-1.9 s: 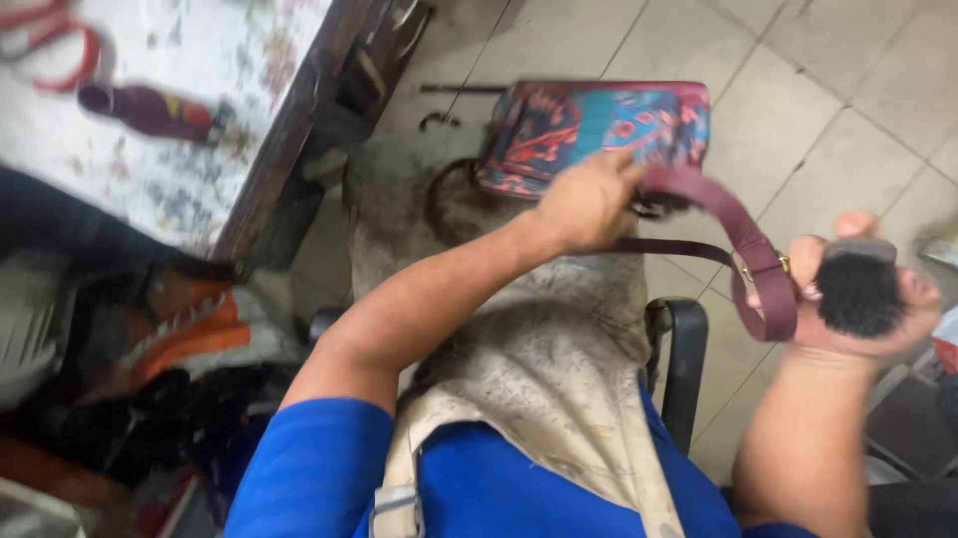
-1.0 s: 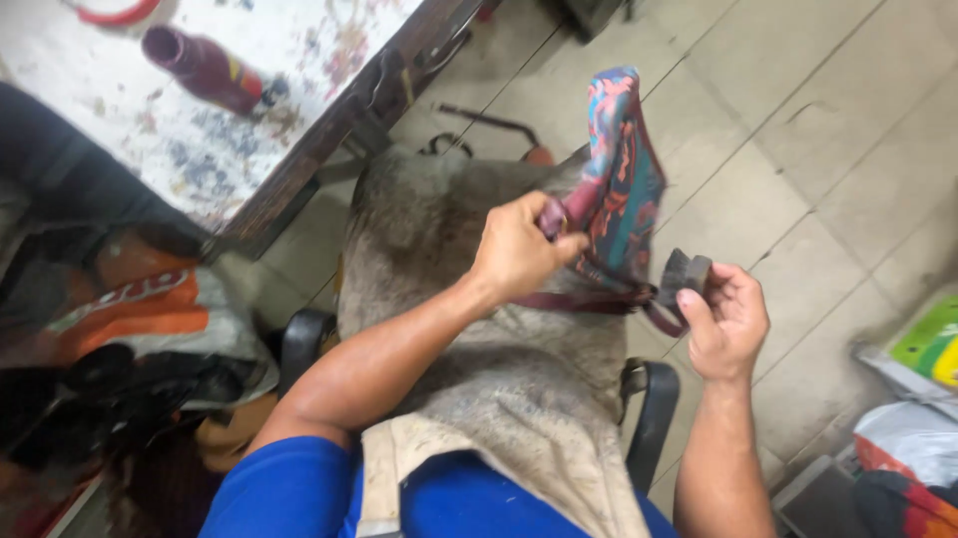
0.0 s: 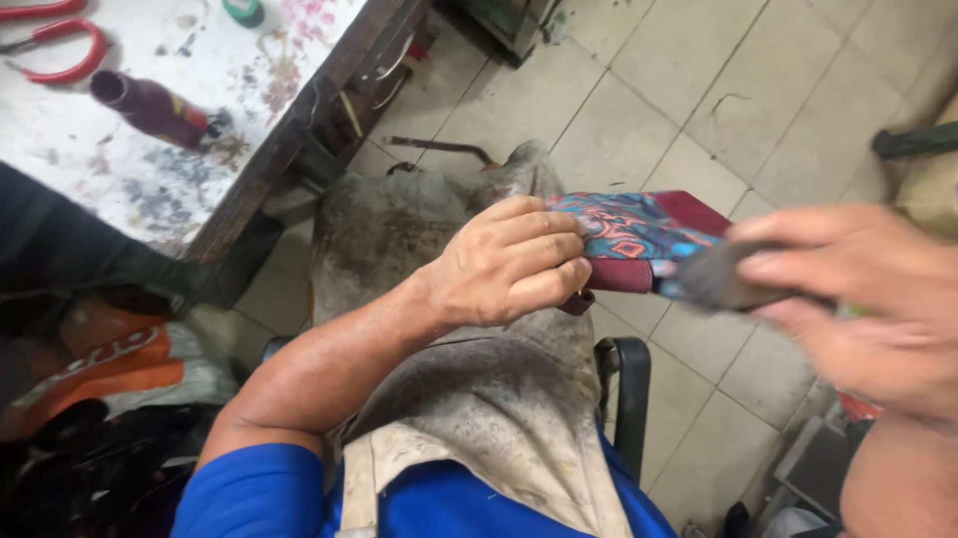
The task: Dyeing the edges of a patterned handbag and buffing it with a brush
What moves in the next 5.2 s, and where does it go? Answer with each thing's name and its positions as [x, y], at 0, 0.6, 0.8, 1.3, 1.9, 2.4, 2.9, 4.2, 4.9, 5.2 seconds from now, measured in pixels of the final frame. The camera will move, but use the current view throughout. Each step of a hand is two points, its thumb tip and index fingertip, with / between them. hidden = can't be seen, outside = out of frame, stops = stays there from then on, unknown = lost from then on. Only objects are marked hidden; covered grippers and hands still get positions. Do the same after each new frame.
patterned handbag with maroon strap: [644, 239] [613, 297] [589, 285] [559, 263] [611, 262] [570, 290] [559, 306] [556, 298] [621, 250] [634, 225]
black-bristled buffing brush: [726, 278] [681, 275] [606, 338] [589, 310] [738, 240] [690, 294] [635, 366] [609, 383] [730, 222] [764, 203]
left hand: [586, 277]/[581, 277] [541, 273]/[520, 263] [568, 310]/[542, 263] [565, 304]/[524, 242] [554, 250]/[518, 179] [516, 325]/[459, 251] [516, 252]/[501, 214] [512, 223]/[493, 204] [548, 244]/[552, 220] [573, 261]/[565, 232]
right hand: [752, 287]/[758, 253] [688, 305]/[683, 283] [677, 336]/[656, 314] [655, 283]/[616, 276] [746, 257]/[778, 226] [686, 322]/[729, 309] [627, 389]/[663, 381] [612, 416]/[650, 413] [720, 238]/[742, 229] [750, 226]/[778, 218]

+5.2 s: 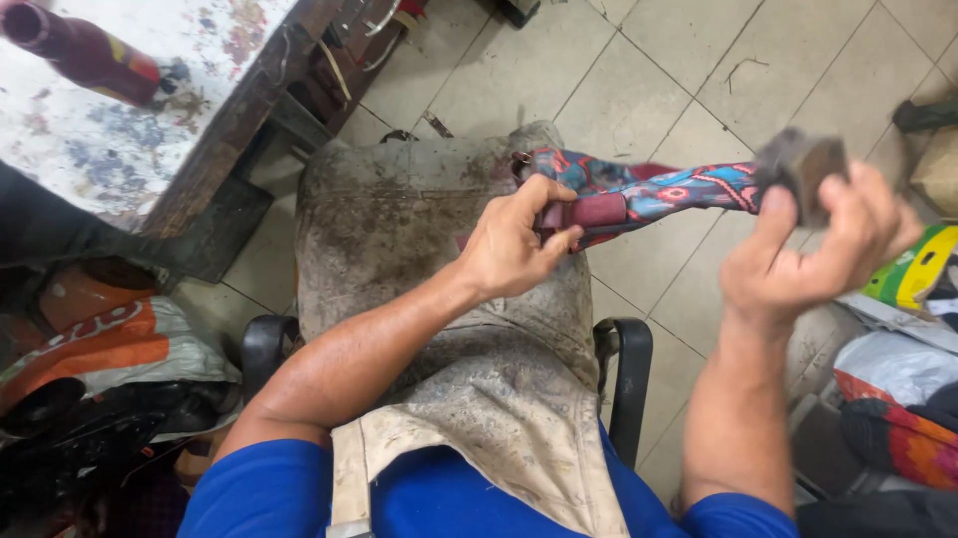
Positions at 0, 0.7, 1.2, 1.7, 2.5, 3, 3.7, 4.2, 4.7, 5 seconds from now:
patterned handbag with maroon strap: [644, 194] [610, 202] [581, 238] [563, 239] [558, 241] [570, 234] [589, 165] [576, 147] [553, 139] [548, 141]
black-bristled buffing brush: [799, 172] [628, 253] [648, 284] [679, 306] [649, 327] [661, 304] [692, 230] [514, 230] [515, 200] [528, 282]
left hand: [575, 232]/[567, 200] [579, 272]/[596, 256] [521, 303]/[529, 280] [485, 330]/[485, 288] [469, 306]/[473, 302] [507, 311]/[522, 247] [521, 276]/[524, 202] [491, 260]/[493, 206] [490, 247]/[494, 201] [474, 241]/[482, 195]
right hand: [780, 198]/[814, 190] [638, 261]/[662, 256] [639, 295]/[651, 283] [666, 320]/[688, 294] [637, 337]/[663, 310] [646, 314]/[678, 295] [671, 246]/[743, 198] [544, 238]/[557, 228] [551, 195]/[545, 196] [542, 273]/[535, 252]

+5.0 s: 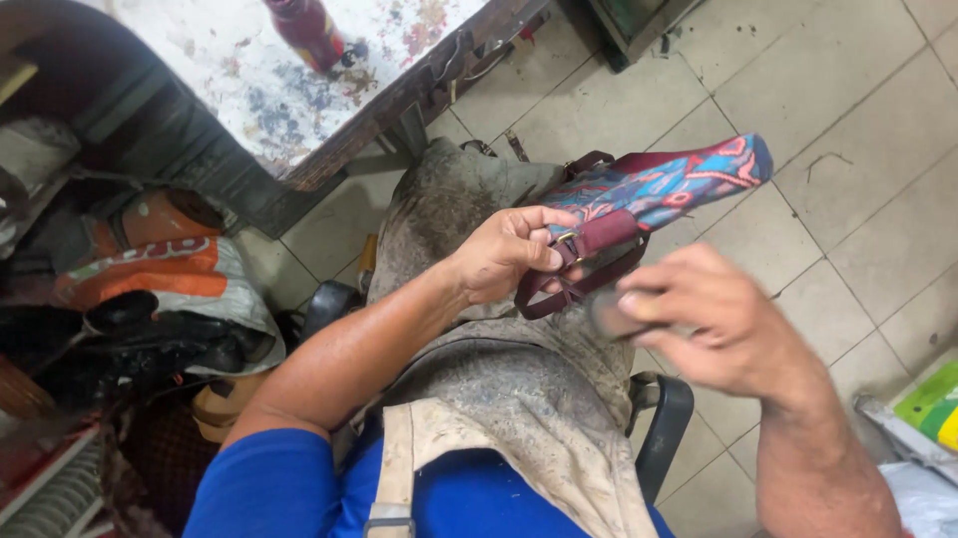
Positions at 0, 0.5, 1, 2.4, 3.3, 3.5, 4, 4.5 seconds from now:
patterned handbag with maroon strap: [659, 187] [650, 169] [573, 156] [615, 143] [555, 202] [568, 197] [570, 177] [688, 146]
black-bristled buffing brush: [618, 312] [576, 263] [640, 247] [703, 180] [689, 268] [717, 250] [676, 232] [641, 287]
left hand: [561, 262]/[577, 221] [553, 254]/[567, 212] [496, 233]/[501, 192] [566, 213]/[560, 209] [436, 314]/[417, 288] [505, 298]/[508, 258] [595, 242]/[617, 218] [615, 223]/[613, 179]
right hand: [633, 307]/[635, 286] [596, 278]/[610, 267] [638, 264]/[663, 230] [699, 195]/[720, 173] [684, 276]/[710, 256] [710, 263]/[731, 244] [680, 246]/[691, 221] [629, 324]/[642, 297]

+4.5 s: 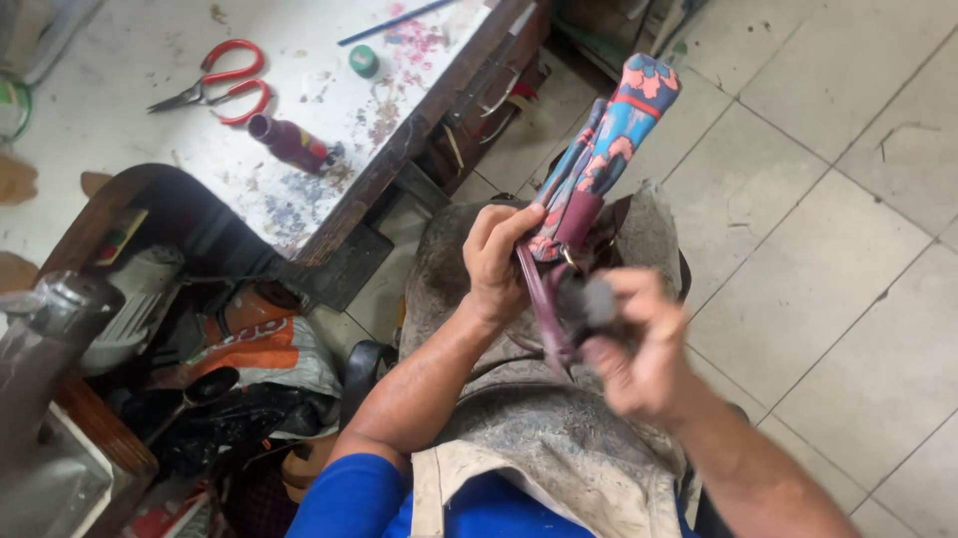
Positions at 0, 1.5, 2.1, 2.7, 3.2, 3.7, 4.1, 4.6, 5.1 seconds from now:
patterned handbag with maroon strap: [599, 164] [593, 203] [594, 185] [578, 183] [594, 202] [588, 216] [582, 216] [592, 206] [605, 209]
black-bristled buffing brush: [588, 302] [579, 246] [608, 213] [642, 171] [642, 205] [624, 256] [611, 251] [581, 286] [736, 234]
left hand: [550, 246]/[541, 207] [571, 274]/[567, 252] [552, 247]/[549, 232] [529, 233]/[536, 224] [567, 270]/[567, 244] [573, 307]/[574, 263] [576, 315]/[576, 266] [575, 291]/[580, 262] [575, 272]/[573, 249]
right hand: [579, 340]/[595, 311] [590, 271]/[603, 250] [591, 247]/[608, 239] [631, 182]/[631, 195] [641, 228]/[631, 224] [632, 259]/[628, 258] [617, 278]/[630, 260] [599, 288]/[608, 279] [714, 255]/[735, 244]

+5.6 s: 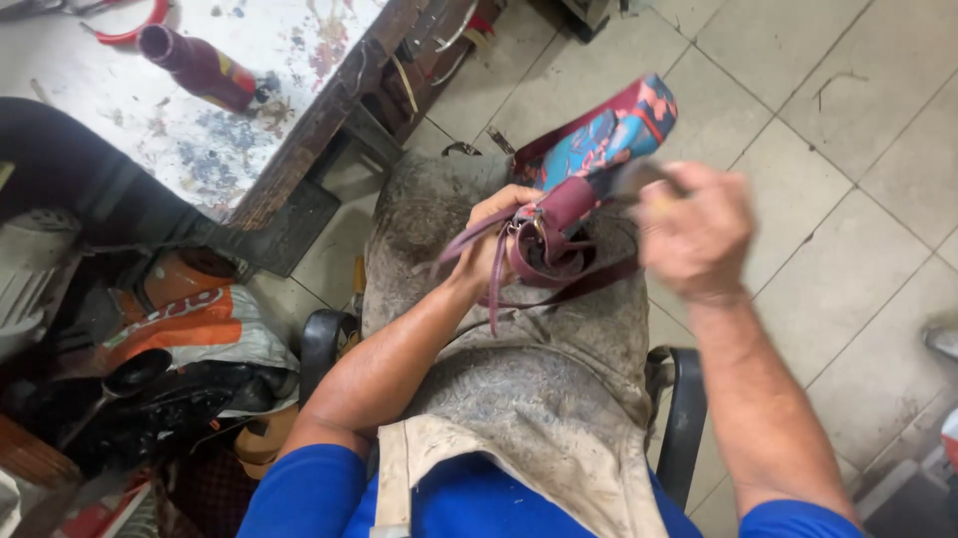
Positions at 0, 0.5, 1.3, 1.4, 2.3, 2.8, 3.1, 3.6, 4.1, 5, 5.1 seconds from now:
patterned handbag with maroon strap: [591, 157] [592, 156] [585, 191] [587, 185] [597, 248] [581, 252] [581, 252] [662, 202] [680, 187] [704, 186] [681, 200]
black-bristled buffing brush: [641, 181] [632, 182] [657, 243] [654, 246] [691, 185] [662, 235] [668, 217] [734, 195] [700, 192] [645, 220] [696, 192]
left hand: [553, 216]/[550, 198] [568, 218]/[566, 201] [513, 243]/[500, 228] [525, 226]/[506, 216] [504, 281]/[497, 265] [556, 325]/[561, 281] [588, 351]/[595, 279] [611, 268]/[597, 213] [625, 266]/[605, 211] [617, 250]/[623, 214] [617, 250]/[621, 216]
right hand: [633, 198]/[632, 193] [652, 197]/[647, 197] [660, 248]/[679, 232] [657, 253]/[678, 236] [681, 210]/[731, 185] [651, 262]/[686, 252] [657, 246]/[692, 233] [718, 228]/[751, 203] [683, 235]/[701, 212] [674, 223]/[688, 210] [678, 231]/[691, 215]

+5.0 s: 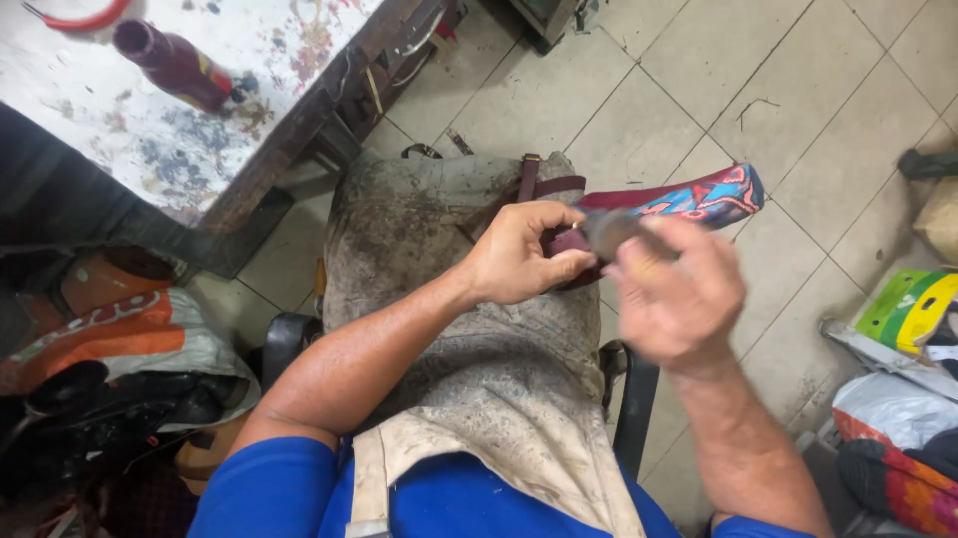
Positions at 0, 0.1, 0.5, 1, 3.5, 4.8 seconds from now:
patterned handbag with maroon strap: [666, 205] [646, 216] [664, 201] [662, 204] [515, 238] [480, 211]
black-bristled buffing brush: [617, 235] [661, 210] [628, 245] [612, 249] hidden hidden
left hand: [590, 261]/[595, 228] [590, 261]/[594, 230] [593, 262]/[591, 228] [582, 264]/[585, 234] [471, 331]/[463, 278] [454, 340]/[432, 302]
right hand: [642, 237]/[654, 226] [646, 244]/[656, 231] [633, 265]/[647, 250] [617, 283]/[628, 266] unknown

